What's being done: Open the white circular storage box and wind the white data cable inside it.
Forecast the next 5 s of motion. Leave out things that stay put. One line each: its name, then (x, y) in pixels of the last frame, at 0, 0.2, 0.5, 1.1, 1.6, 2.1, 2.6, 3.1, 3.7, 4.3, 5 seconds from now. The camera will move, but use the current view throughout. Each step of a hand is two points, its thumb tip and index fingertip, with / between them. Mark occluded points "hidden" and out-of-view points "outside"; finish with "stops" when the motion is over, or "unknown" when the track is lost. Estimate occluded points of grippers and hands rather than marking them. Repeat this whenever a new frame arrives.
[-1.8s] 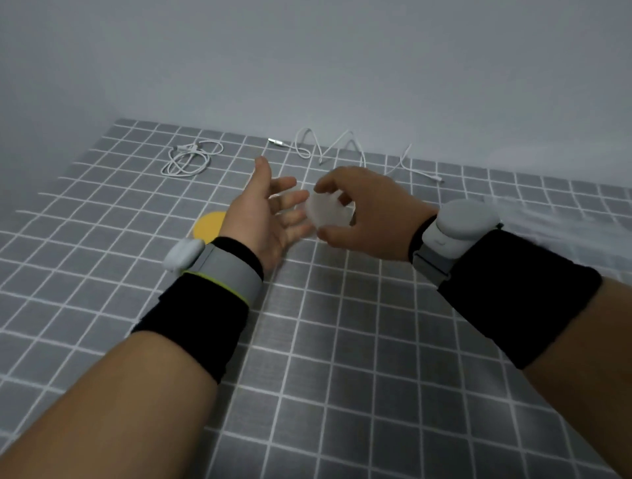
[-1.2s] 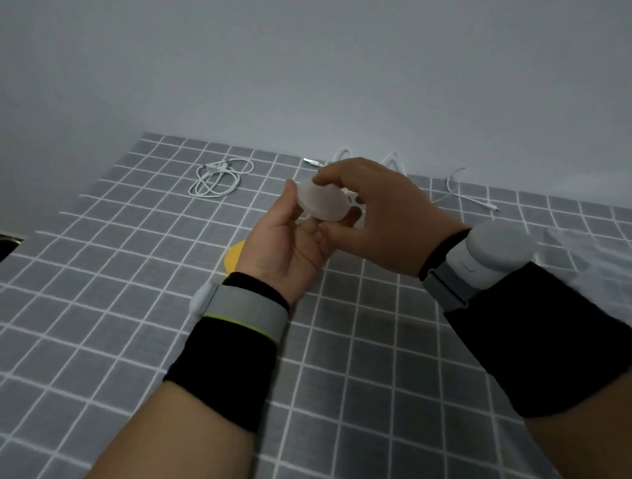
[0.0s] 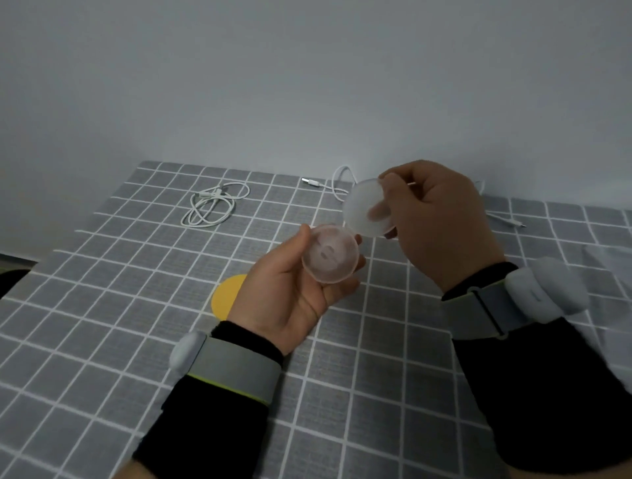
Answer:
translucent white round storage box: (332, 252) (330, 246) (324, 243) (294, 231) (262, 224) (273, 225) (296, 230) (299, 231) (299, 240) (294, 233) (296, 234)
white USB data cable: (344, 178) (344, 178) (344, 178) (344, 178) (344, 178) (457, 191) (336, 137) (258, 182) (220, 215) (220, 235) (235, 234)
left hand: (310, 226)/(350, 230) (324, 239)/(339, 223) (305, 230)/(326, 219) (283, 227)/(299, 216) (252, 224)/(264, 211) (259, 222)/(277, 212) (283, 225)/(289, 214) (288, 226)/(292, 215) (282, 219)/(304, 213) (270, 225)/(287, 237) (273, 230)/(295, 231)
right hand: (389, 172)/(380, 185) (393, 187)/(389, 183) (327, 238)/(322, 214) (374, 166)/(376, 154) (330, 168)/(332, 151) (366, 200)/(370, 207) (376, 151)/(388, 168) (336, 193)/(319, 180) (299, 222)/(289, 221) (293, 236)/(318, 244) (306, 227)/(308, 228)

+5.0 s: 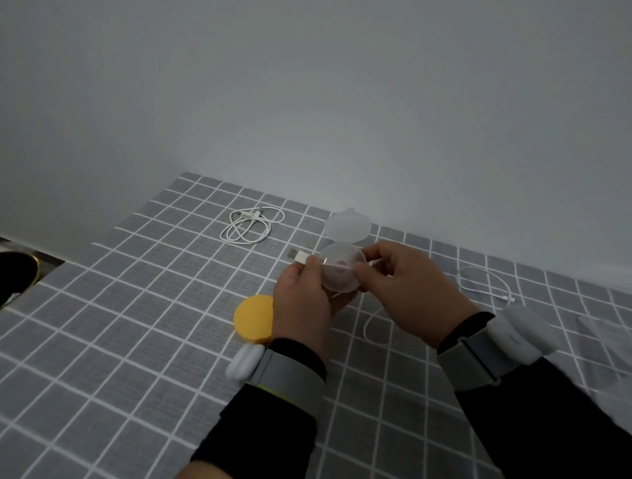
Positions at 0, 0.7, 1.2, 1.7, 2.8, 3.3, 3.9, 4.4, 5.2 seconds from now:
translucent white round storage box: (342, 267) (341, 272) (355, 267) (374, 270) (326, 252) (344, 248) (368, 277) (376, 283) (352, 252)
white USB data cable: (339, 267) (341, 273) (352, 268) (450, 316) (366, 329) (384, 316) (442, 331) (438, 327) (415, 309)
left hand: (317, 259)/(335, 263) (312, 256)/(331, 262) (322, 259)/(297, 239) (366, 261)/(374, 276) (320, 244)/(332, 260) (343, 246)/(344, 259) (381, 266)/(378, 253) (372, 273)/(372, 280) (350, 252)/(345, 246)
right hand: (352, 263)/(352, 263) (345, 271)/(348, 265) (363, 257)/(359, 263) (377, 255)/(372, 262) (344, 246)/(338, 246) (355, 244)/(355, 252) (374, 266)/(371, 279) (379, 259)/(383, 260) (371, 241)/(369, 255)

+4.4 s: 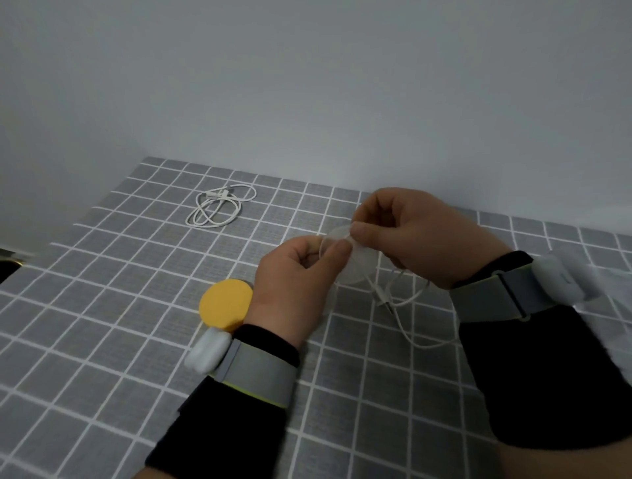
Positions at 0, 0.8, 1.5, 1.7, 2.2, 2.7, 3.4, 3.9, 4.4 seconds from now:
translucent white round storage box: (349, 254) (318, 222) (311, 230) (300, 225) (311, 231) (328, 250) (320, 246) (300, 240) (283, 239)
white USB data cable: (395, 299) (374, 276) (313, 225) (306, 222) (319, 224) (336, 237) (331, 228) (292, 222) (278, 224)
left hand: (343, 243)/(344, 251) (316, 223)/(310, 216) (310, 226)/(301, 213) (296, 225)/(291, 216) (311, 227)/(300, 213) (339, 239)/(336, 223) (324, 234)/(322, 221) (291, 227)/(290, 220) (277, 230)/(273, 220)
right hand: (349, 227)/(355, 228) (337, 208)/(337, 224) (325, 212)/(345, 190) (323, 212)/(343, 197) (330, 217)/(325, 218) (340, 219)/(335, 215) (339, 212)/(339, 196) (312, 224)/(345, 201) (296, 226)/(299, 248)

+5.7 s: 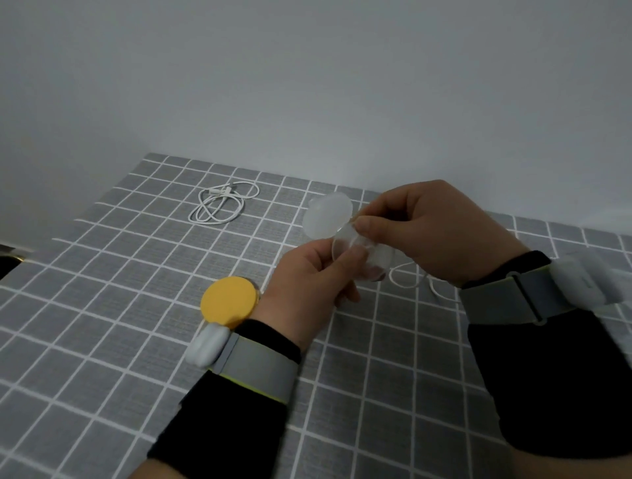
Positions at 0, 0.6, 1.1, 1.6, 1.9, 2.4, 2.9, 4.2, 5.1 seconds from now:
translucent white round storage box: (360, 251) (320, 223) (321, 217) (338, 242) (350, 238) (317, 219) (320, 230) (324, 232) (341, 243)
white USB data cable: (400, 274) (325, 220) (325, 216) (367, 269) (384, 261) (325, 213) (323, 226) (343, 238) (345, 231)
left hand: (358, 247)/(367, 260) (317, 225)/(334, 232) (318, 222)/(328, 228) (352, 230)/(336, 205) (349, 237)/(346, 238) (306, 219)/(320, 225) (299, 222)/(318, 226) (316, 226)/(316, 224) (341, 234)/(336, 218)
right hand: (356, 219)/(353, 223) (340, 210)/(334, 198) (330, 210)/(330, 210) (351, 221)/(345, 226) (350, 210)/(353, 201) (315, 225)/(325, 199) (323, 235)/(310, 201) (340, 213)/(335, 204) (350, 224)/(349, 228)

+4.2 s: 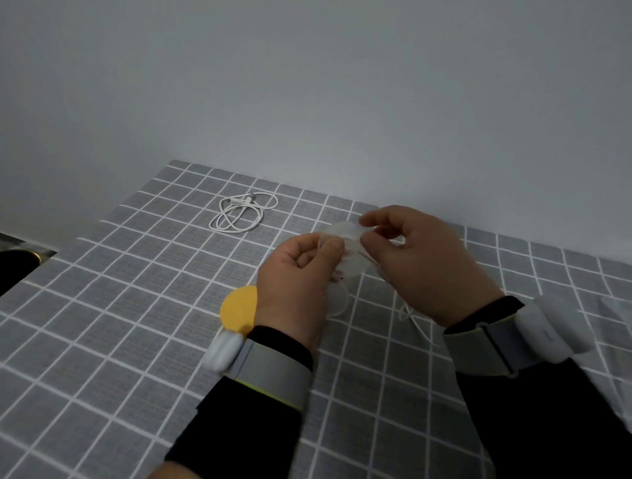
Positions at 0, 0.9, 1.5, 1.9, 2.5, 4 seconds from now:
translucent white round storage box: (345, 248) (361, 259) (329, 247) (332, 251) (362, 276) (341, 245)
white USB data cable: (363, 255) (366, 249) (346, 234) (348, 235) (366, 252) (370, 296)
left hand: (337, 241)/(336, 239) (362, 250)/(358, 235) (328, 237)/(323, 227) (332, 241)/(331, 233) (364, 260)/(361, 248) (329, 238)/(292, 224)
right hand: (362, 231)/(357, 221) (371, 242)/(370, 246) (348, 234)/(353, 224) (347, 240)/(358, 233) (367, 253)/(369, 235) (358, 241)/(358, 257)

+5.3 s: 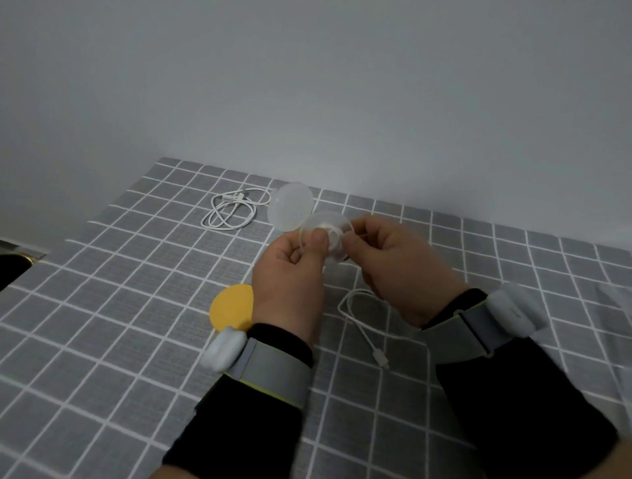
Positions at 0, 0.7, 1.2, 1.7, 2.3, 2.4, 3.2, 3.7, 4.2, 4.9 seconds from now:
translucent white round storage box: (326, 235) (352, 225) (366, 263) (379, 261) (345, 241) (328, 234) (360, 250) (344, 247) (337, 246) (306, 236)
white USB data cable: (357, 301) (365, 285) (394, 289) (400, 288) (383, 272) (373, 262) (385, 250) (357, 237) (358, 236) (320, 226)
left hand: (318, 233)/(326, 238) (317, 223)/(321, 236) (360, 243)/(363, 237) (383, 256)/(376, 249) (337, 236)/(339, 244) (318, 228)/(323, 240) (376, 250)/(366, 223) (351, 241)/(351, 232) (346, 238)/(342, 233) (307, 231)/(310, 232)
right hand: (343, 234)/(337, 240) (358, 222)/(363, 232) (370, 255)/(370, 259) (380, 248)/(373, 248) (363, 223)/(359, 221) (359, 226)/(355, 229) (378, 232)/(376, 237) (363, 232)/(377, 205) (347, 254)/(374, 246) (355, 246)/(354, 270)

